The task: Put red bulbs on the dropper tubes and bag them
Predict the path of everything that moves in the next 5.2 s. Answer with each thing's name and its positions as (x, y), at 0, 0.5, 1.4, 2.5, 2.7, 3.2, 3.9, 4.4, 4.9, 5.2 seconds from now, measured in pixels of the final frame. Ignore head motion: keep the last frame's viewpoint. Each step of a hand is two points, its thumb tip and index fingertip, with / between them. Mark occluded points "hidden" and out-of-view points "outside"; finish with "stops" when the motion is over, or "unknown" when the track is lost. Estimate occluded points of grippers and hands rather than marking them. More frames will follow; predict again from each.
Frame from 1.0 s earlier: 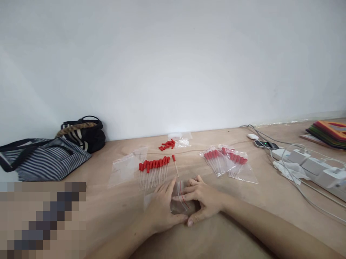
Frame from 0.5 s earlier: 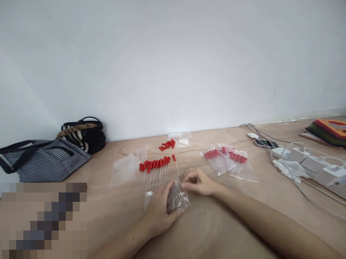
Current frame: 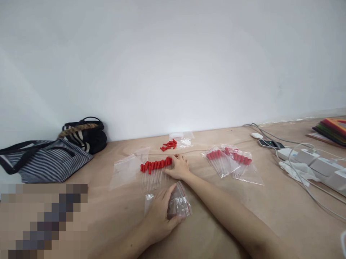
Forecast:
bunch of red-bulb droppers: (169, 167) (179, 162) (181, 160) (208, 186) (207, 181) (207, 181) (202, 188) (189, 196) (188, 193) (188, 193)
red-bulb dropper: hidden hidden hidden hidden hidden hidden hidden hidden (203, 194) (208, 187)
left hand: (179, 217)/(178, 186) (179, 216)/(178, 186) (182, 214)/(180, 184) (186, 219)/(182, 184) (186, 217)/(182, 184) (185, 216)/(182, 184) stops
right hand: (164, 171)/(168, 157) (183, 167)/(180, 160) (178, 165)/(179, 162) (209, 179)/(213, 180) (210, 177)/(213, 177) (211, 177)/(212, 176) (206, 186)/(207, 182) (196, 193)/(190, 188) (212, 194)/(211, 190) (220, 184)/(219, 185)

